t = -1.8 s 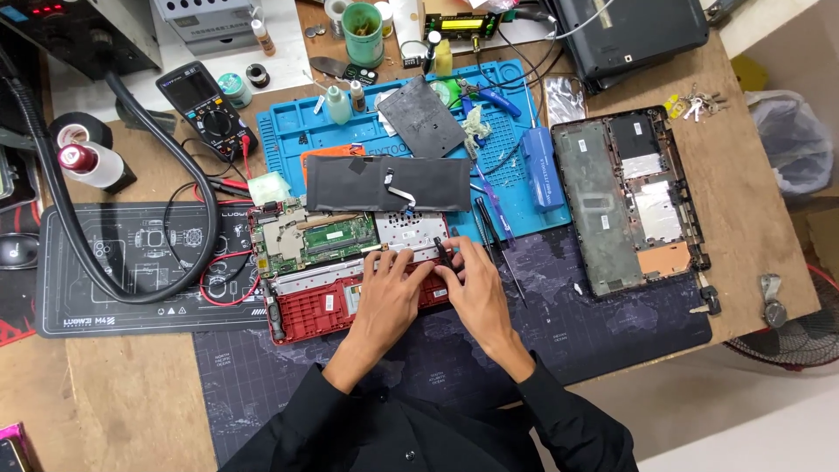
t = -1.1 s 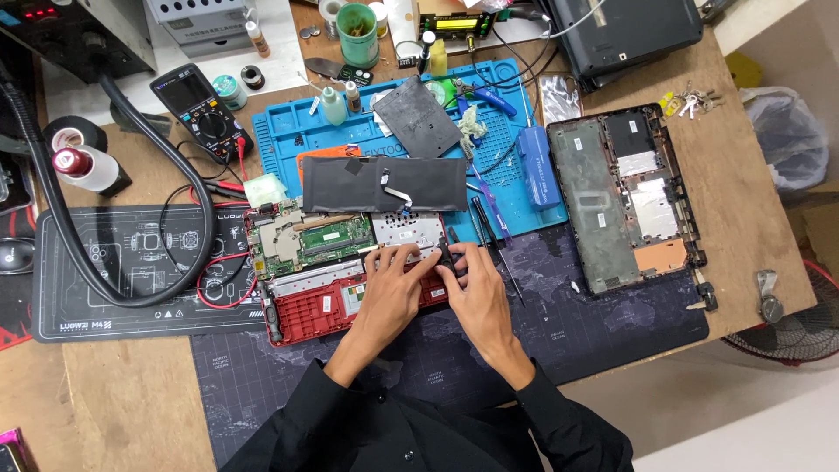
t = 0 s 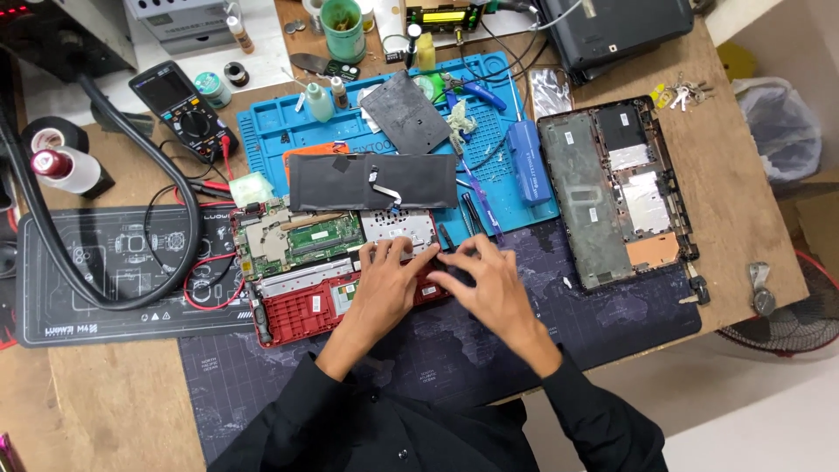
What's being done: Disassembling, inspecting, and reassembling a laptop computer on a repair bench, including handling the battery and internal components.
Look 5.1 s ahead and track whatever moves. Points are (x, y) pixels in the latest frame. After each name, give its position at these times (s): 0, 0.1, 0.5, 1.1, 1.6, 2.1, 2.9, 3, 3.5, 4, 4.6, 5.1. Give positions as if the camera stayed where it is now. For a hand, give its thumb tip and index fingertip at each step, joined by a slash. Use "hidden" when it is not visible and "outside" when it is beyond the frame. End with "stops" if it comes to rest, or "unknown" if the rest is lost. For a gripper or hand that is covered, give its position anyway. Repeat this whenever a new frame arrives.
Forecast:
short white ribbon cable: (383, 189) (383, 189) (383, 189) (380, 191) (380, 194) (365, 222) (337, 277) (337, 278) (339, 280) (339, 281) (336, 279) (335, 272)
left hand: (410, 272)/(434, 250) (397, 263)/(424, 242) (294, 190)/(291, 171) (304, 195)/(303, 174) (324, 254)/(333, 239) (341, 285)/(347, 278) (345, 311)/(351, 303) (346, 313)/(349, 302) (350, 314)/(353, 301) (349, 313)/(354, 298) (351, 305)/(360, 292) (313, 265)/(311, 257)
right hand: (435, 276)/(442, 262) (437, 258)/(436, 233) (454, 189)/(460, 165) (392, 206)/(393, 200) (398, 209)/(397, 194) (389, 214)/(387, 208) (354, 272)/(347, 269) (356, 273)/(346, 269) (356, 275)/(348, 273) (355, 277)/(346, 279) (355, 275)/(347, 270) (345, 275)/(342, 265)

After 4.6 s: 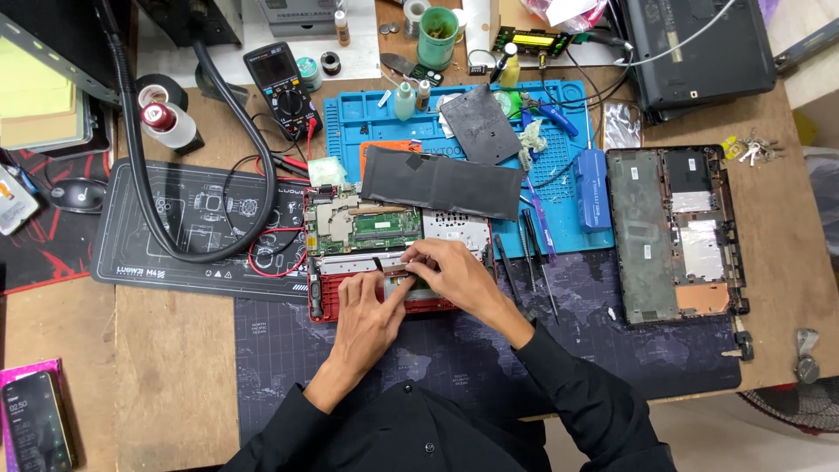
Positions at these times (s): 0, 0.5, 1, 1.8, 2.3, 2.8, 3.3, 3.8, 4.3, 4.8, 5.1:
flat black laptop battery: (442, 184) (442, 184) (442, 184) (442, 184) (442, 184) (442, 184) (442, 184) (442, 184) (442, 184) (439, 183) (418, 202)
short white ribbon cable: (392, 269) (392, 262) (376, 257) (379, 256) (380, 257) (383, 257) (380, 256) (381, 254) (397, 262) stops
left hand: (399, 297)/(409, 286) (370, 253)/(369, 245) (371, 240)/(373, 240) (362, 260)/(372, 253) (361, 268)/(377, 258) (361, 271)/(378, 258) (357, 269)/(374, 254) (356, 267)/(376, 250) (360, 225)/(371, 219) (368, 173)/(364, 143) (335, 201)/(331, 158)
right hand: (411, 268)/(404, 262) (400, 267)/(398, 257) (394, 269)/(384, 263) (396, 265)/(389, 261) (397, 266)/(388, 261) (396, 265)/(393, 266) (389, 265)/(388, 262) (387, 265)/(387, 261) (431, 227)/(428, 218) (515, 196)/(525, 171) (503, 206)/(509, 169)

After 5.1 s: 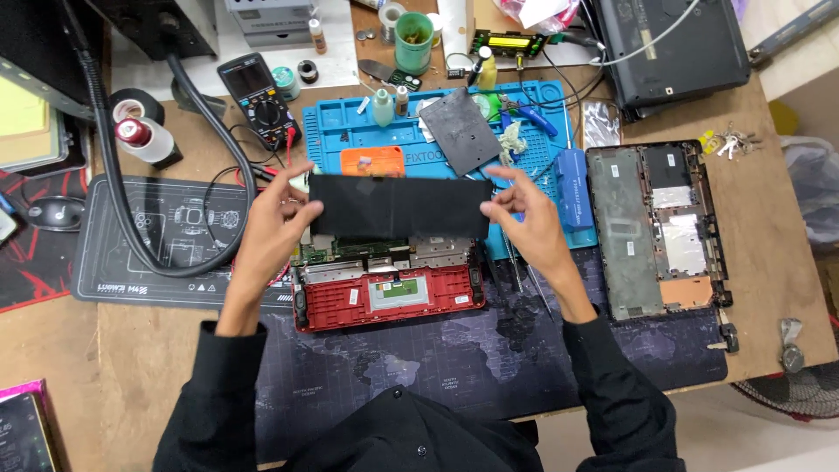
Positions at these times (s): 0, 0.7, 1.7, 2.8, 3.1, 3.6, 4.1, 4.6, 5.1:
flat black laptop battery: (399, 207) (387, 284) stops
black precision screwdriver with blue cap: (503, 250) (503, 250) (503, 250) (503, 250) (503, 250) (534, 248) (538, 241) (525, 206) (463, 122)
left hand: (316, 209)/(310, 166) (315, 299)/(312, 267) (317, 297)/(313, 269) (342, 309)/(336, 282) (367, 304)/(357, 276) (438, 299)/(439, 281) (456, 302)/(459, 286) (447, 282)/(451, 275) (362, 168)/(368, 164)
right hand: (484, 208)/(488, 170) (467, 273)/(459, 246) (466, 276)/(458, 247) (449, 298)/(451, 268) (450, 294)/(451, 267) (524, 259)/(523, 250) (531, 260)/(529, 244) (512, 207)/(510, 200) (445, 143)/(451, 136)

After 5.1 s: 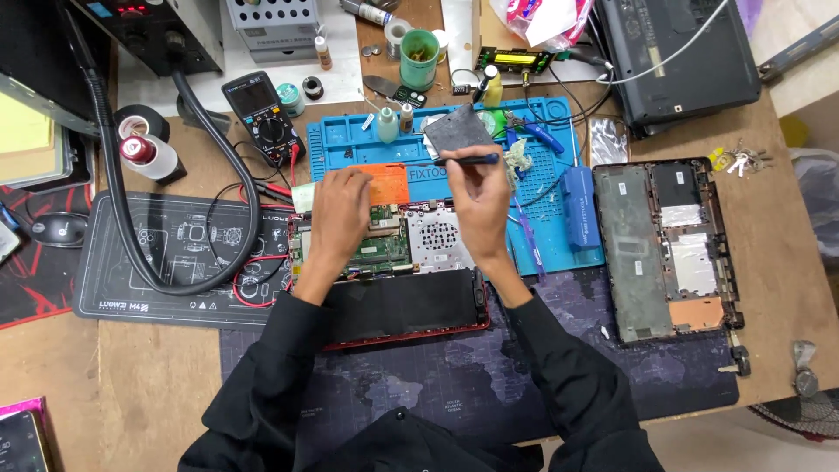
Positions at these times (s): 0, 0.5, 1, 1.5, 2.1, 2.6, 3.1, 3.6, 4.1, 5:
black precision screwdriver with blue cap: (469, 159) (423, 147) (435, 162) (505, 247) (604, 310) (677, 343) (699, 336) (618, 338) (608, 354) (598, 362)
left hand: (366, 185)/(372, 181) (351, 179)/(361, 173) (355, 188)/(356, 170) (387, 224)/(392, 223) (419, 257)/(421, 251) (432, 262)/(437, 256) (472, 286)/(460, 264) (467, 304)/(472, 290) stops
right hand: (450, 164)/(456, 156) (423, 158)/(426, 148) (432, 165)/(435, 154) (481, 225)/(488, 213) (515, 262)/(522, 253) (548, 275)/(555, 272) (564, 276)/(631, 259) (505, 275)/(528, 267) (496, 281)/(532, 278) (504, 279)/(525, 279)

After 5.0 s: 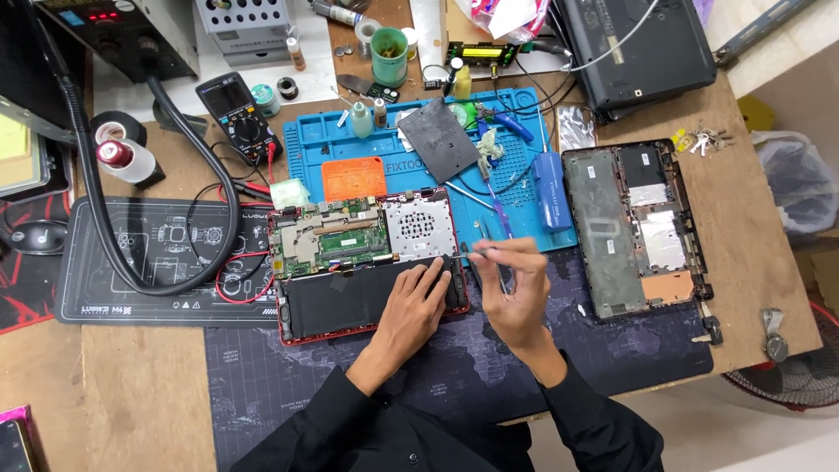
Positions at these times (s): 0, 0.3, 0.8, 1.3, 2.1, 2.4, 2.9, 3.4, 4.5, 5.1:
black precision screwdriver with blue cap: (480, 252) (480, 249) (456, 250) (416, 211) (414, 198) (423, 201) (379, 213) (353, 225) (248, 279) (243, 291)
left hand: (442, 293)/(448, 276) (442, 293)/(448, 276) (442, 292)/(448, 280) (349, 172)/(352, 170) (338, 155)/(339, 159) (332, 203)/(323, 197) (296, 258)/(277, 256) (281, 275)/(266, 275) (309, 308)/(272, 258) (310, 308)/(278, 260)
right hand: (473, 255)/(490, 253) (474, 250)/(495, 249) (445, 261)/(457, 248) (410, 217)/(415, 187) (412, 201)/(422, 172) (424, 198)/(446, 182) (374, 215)/(395, 198) (349, 228)/(370, 207) (255, 289)/(249, 270) (241, 301)/(238, 285)

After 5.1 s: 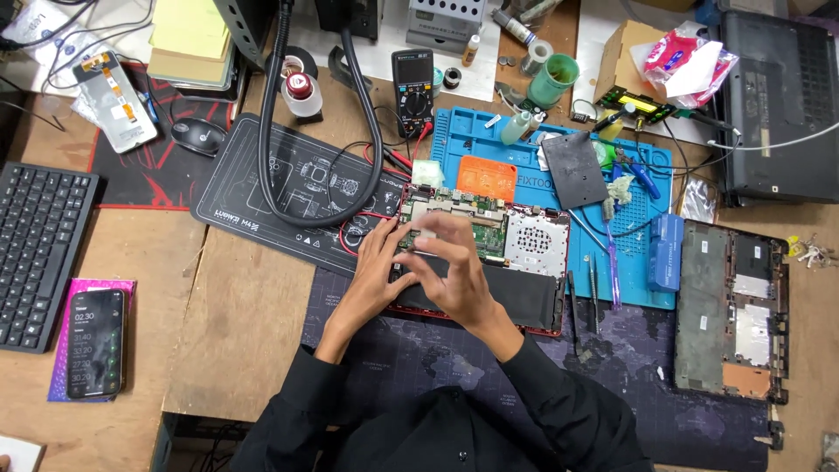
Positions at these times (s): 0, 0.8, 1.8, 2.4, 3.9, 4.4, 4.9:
black precision screwdriver with blue cap: (417, 244) (410, 237) (501, 212) (638, 270) (640, 270) (639, 287) (639, 287)
left hand: (423, 280)/(411, 227) (423, 279)/(410, 228) (427, 274)/(415, 229) (460, 256)/(445, 227) (463, 256)/(457, 227) (538, 272)/(547, 244) (705, 356)/(675, 321)
right hand: (405, 252)/(422, 237) (403, 249)/(409, 239) (494, 228)/(500, 207) (639, 289)/(639, 267) (636, 301)/(636, 273) (667, 300)/(677, 280) (751, 331)/(789, 333)

